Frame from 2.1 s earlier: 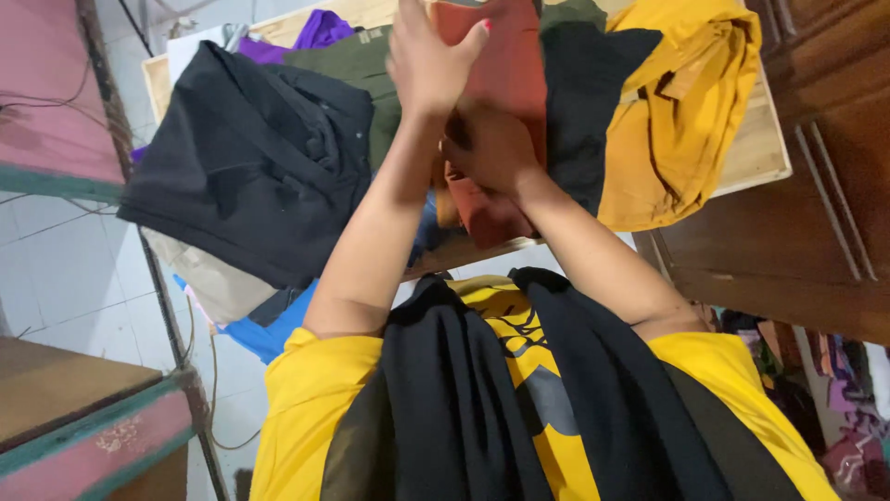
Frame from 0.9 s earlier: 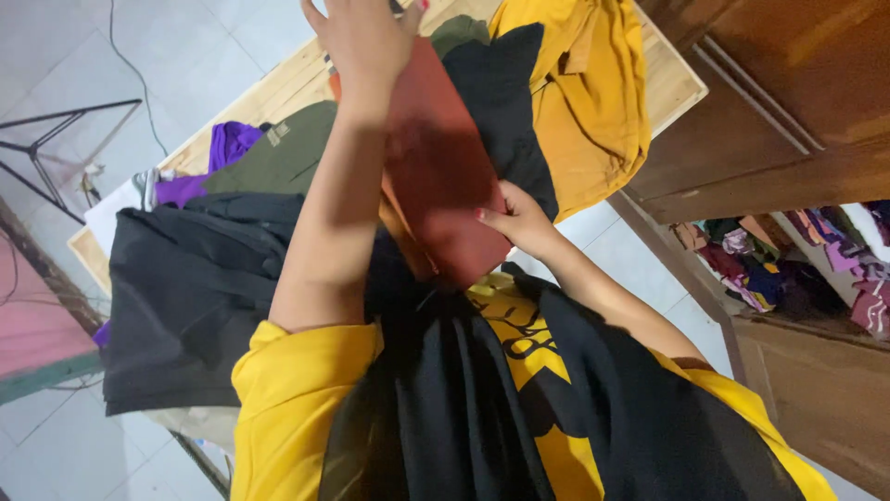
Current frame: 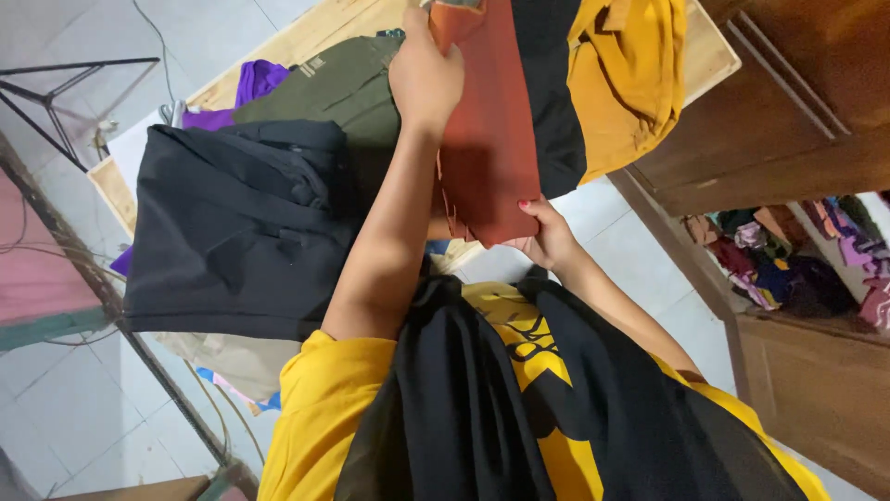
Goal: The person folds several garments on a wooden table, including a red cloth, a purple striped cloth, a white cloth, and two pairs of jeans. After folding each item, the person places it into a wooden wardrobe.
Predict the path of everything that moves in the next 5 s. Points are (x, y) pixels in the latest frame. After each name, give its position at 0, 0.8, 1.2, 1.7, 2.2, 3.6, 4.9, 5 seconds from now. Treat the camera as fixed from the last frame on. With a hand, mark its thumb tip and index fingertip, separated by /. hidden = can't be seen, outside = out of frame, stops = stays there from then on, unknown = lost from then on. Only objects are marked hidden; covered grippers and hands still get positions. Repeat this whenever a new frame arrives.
red cloth: (487, 125) outside outside outside outside outside hidden hidden
left hand: (450, 49)/(418, 12) (806, 108)/(824, 62) outside unknown
right hand: (528, 199)/(503, 186) (792, 293)/(781, 248) outside outside outside outside (328, 166)/(335, 130) (313, 136)/(335, 114)

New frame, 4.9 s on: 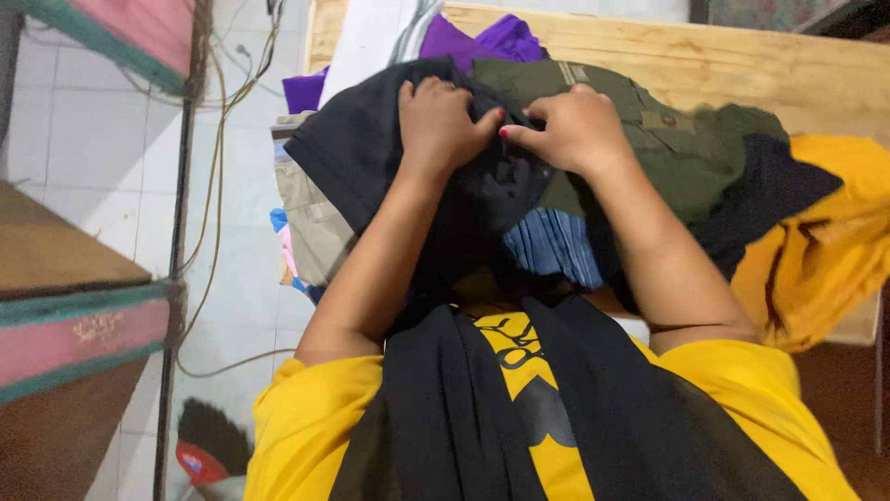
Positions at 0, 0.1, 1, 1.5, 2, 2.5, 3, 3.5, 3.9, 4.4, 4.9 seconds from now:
purple striped cloth: (456, 43) (456, 43) (459, 49) (479, 32) (515, 88) (544, 135) (587, 136) (467, 152) (483, 152) (478, 145) (461, 151)
left hand: (501, 114)/(466, 100) (506, 124)/(460, 123) (506, 136)/(467, 126) (496, 160)/(470, 138) (490, 140)/(469, 114) (474, 162)/(470, 118) (442, 43)/(452, 16) (327, 81)/(380, 77) (350, 84)/(372, 73) (319, 116)/(366, 103) (397, 111)/(394, 62)
right hand: (507, 132)/(530, 109) (509, 99)/(533, 96) (473, 79)/(468, 64) (503, 56)/(507, 38) unknown

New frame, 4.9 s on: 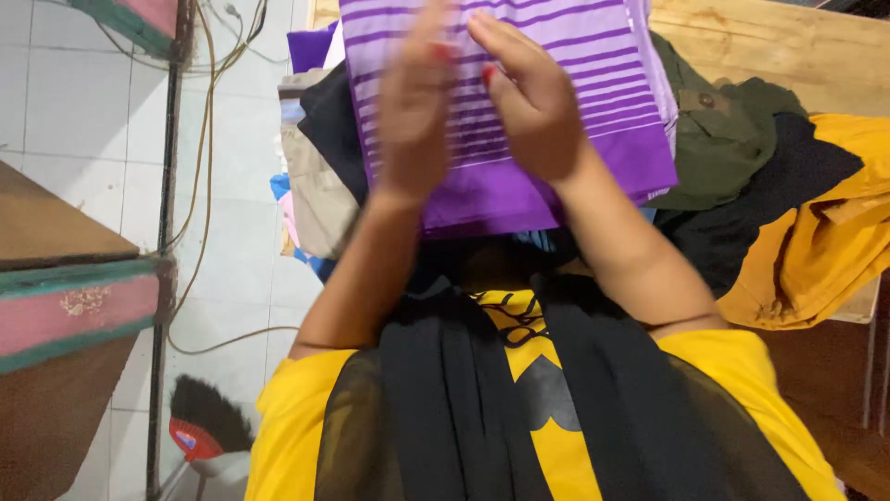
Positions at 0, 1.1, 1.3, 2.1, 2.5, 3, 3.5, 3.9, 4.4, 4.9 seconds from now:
purple striped cloth: (508, 111) (507, 121) (502, 120) (518, 109) (498, 108) (437, 116) (445, 124) (437, 126) (483, 129) (757, 263)
left hand: (430, 70)/(425, 17) (431, 43)/(400, 9) (428, 65)/(392, 20) (520, 100)/(503, 53) (508, 98)/(499, 51) (504, 63)/outside (470, 6)/(445, 7) (444, 6)/(398, 20) (445, 3)/(418, 12) (823, 83)/(814, 106)
right hand: (487, 79)/(475, 37) (508, 28)/(529, 2) (558, 48)/(581, 23) (640, 96)/(633, 95) (577, 104)/(571, 72) (377, 199)/(373, 152) (448, 213)/(455, 187) (492, 204)/(519, 186) (584, 215)/(564, 208) (717, 392)/(719, 348)

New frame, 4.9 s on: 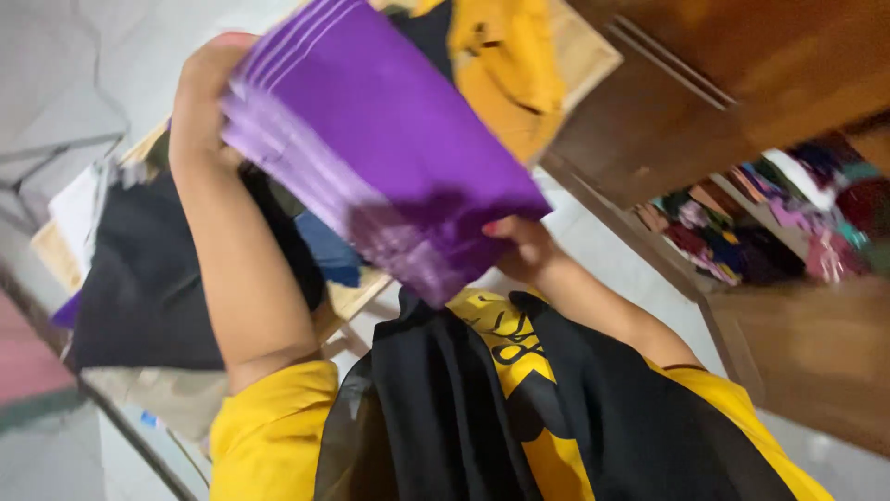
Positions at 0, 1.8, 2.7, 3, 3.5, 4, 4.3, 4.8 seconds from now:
purple striped cloth: (382, 146) outside outside outside outside outside outside hidden
left hand: (232, 41)/(271, 47) outside unknown
right hand: (488, 233)/(465, 205) outside outside outside outside outside outside (840, 110)/(850, 86)

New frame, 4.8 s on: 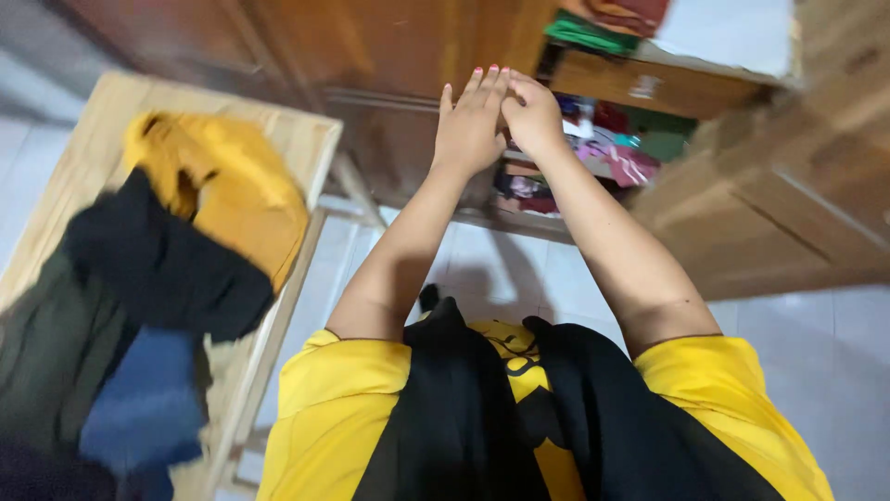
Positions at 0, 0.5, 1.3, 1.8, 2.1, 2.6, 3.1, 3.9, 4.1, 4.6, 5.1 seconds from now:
white cloth with gray stripes: hidden outside outside outside outside outside outside outside outside outside (30, 495)
left hand: (494, 130)/(504, 69) (250, 241)/(198, 206) outside outside outside outside outside unknown
right hand: (507, 97)/(503, 76) (228, 216)/(216, 213) outside/(1, 417) (20, 463)/(45, 422) (34, 471)/outside (9, 474)/(24, 444) outside outside outside outside (17, 408)/(5, 376)

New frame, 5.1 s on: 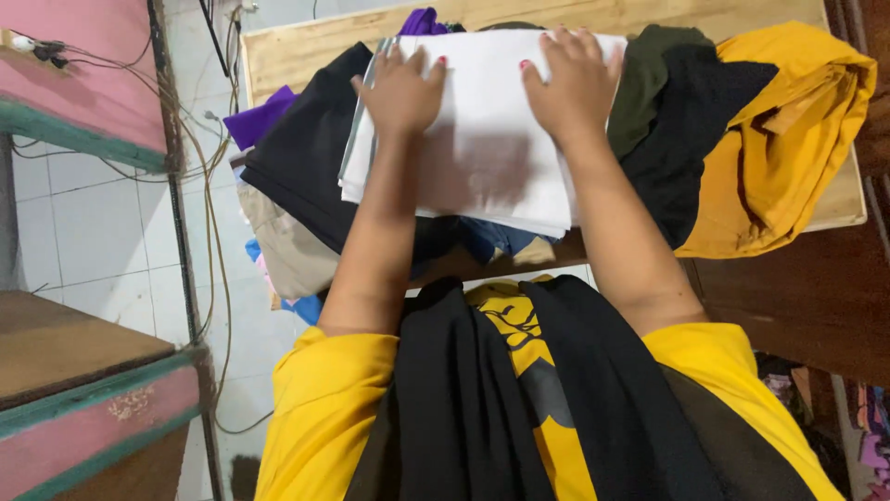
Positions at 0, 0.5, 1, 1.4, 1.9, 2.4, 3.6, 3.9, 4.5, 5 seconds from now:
white cloth with gray stripes: (480, 128) (491, 128) (496, 124) (494, 129) (584, 125) (525, 120) (516, 106) (498, 108) (486, 105) (477, 107)
left hand: (441, 60)/(420, 44) (479, 72)/(441, 41) (471, 74)/(446, 52) (469, 73)/(442, 53) (592, 107)/(600, 66) (559, 48)/(564, 37) (504, 50)/(520, 33) (480, 40)/(462, 16) (527, 186)/(538, 97) (511, 142)/(475, 81)
right hand: (527, 63)/(544, 33) (650, 36)/(645, 70) (593, 123)/(624, 90) (596, 141)/(577, 132) (697, 139)/(701, 137) (577, 137)/(578, 89) outside outside/(575, 25) (551, 10)/(563, 31) (521, 56)/(534, 24)

